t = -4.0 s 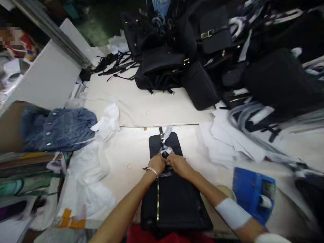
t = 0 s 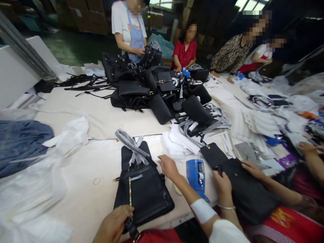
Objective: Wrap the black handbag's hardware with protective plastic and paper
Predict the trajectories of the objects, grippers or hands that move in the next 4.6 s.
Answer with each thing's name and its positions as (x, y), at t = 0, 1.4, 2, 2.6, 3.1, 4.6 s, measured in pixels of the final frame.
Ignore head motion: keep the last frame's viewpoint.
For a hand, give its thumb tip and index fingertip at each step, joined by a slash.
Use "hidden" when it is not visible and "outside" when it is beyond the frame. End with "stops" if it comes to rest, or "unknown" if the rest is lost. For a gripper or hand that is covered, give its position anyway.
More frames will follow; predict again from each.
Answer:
black strap with gold buckle: (133, 231) (119, 195) (116, 205) (120, 201) stops
small white wrapping paper: hidden hidden (117, 203) (123, 197) (121, 196) (120, 200)
left hand: (127, 221)/(135, 215) (122, 199)/(126, 191) (114, 199)/(122, 187) (120, 196)/(125, 185) (119, 194)/(126, 185) (121, 194)/(127, 187)

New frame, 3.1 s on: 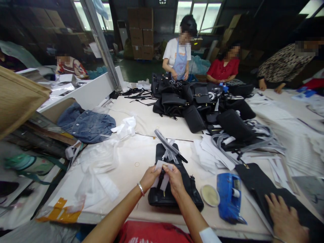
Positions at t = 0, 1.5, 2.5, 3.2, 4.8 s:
black strap with gold buckle: (161, 176) (162, 176) (164, 175) (168, 175) (166, 180)
small white wrapping paper: (163, 173) (163, 175) (165, 172) (169, 172) (167, 179)
left hand: (163, 170)/(166, 167) (164, 171)/(167, 170) (165, 177)/(166, 171) (166, 182)/(170, 175) (170, 178)/(165, 175)
right hand: (165, 167)/(165, 165) (168, 173)/(165, 168) (169, 171)/(169, 174) (172, 171)/(171, 176) (241, 210)/(240, 218)

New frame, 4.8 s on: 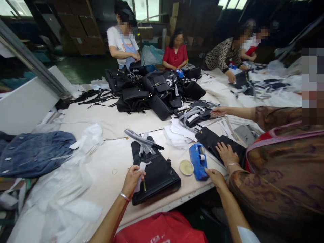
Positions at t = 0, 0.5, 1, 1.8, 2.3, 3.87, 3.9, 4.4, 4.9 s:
black strap with gold buckle: (140, 174) (138, 175) (137, 175) (136, 173) (133, 172) (131, 177) (131, 178) (135, 177) (134, 178)
small white wrapping paper: (141, 173) (139, 174) (137, 175) (136, 171) (132, 172) (131, 175) (131, 176) (135, 175) (134, 176)
piece of clear tape: (205, 169) (208, 176) (183, 172) (138, 166) (134, 165) (131, 169) (131, 168) (135, 167) (135, 168)
left hand: (143, 170)/(139, 169) (142, 171)/(138, 169) (141, 172)/(137, 170) (139, 169)/(136, 170) (132, 167)/(134, 167) (136, 175)/(136, 174) (136, 175)/(136, 174) (139, 176)/(139, 176) (139, 176)/(139, 177)
right hand: (204, 168)/(205, 174) (208, 174)/(209, 179) unknown

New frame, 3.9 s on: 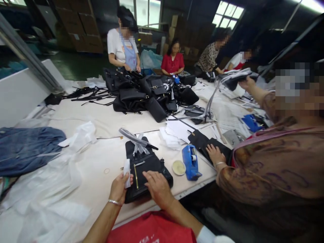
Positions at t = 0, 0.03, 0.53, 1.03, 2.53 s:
piece of clear tape: hidden hidden (197, 169) hidden (128, 178)
right hand: (148, 183)/(144, 172) (157, 179)/(154, 169) (198, 167)/(198, 174) unknown

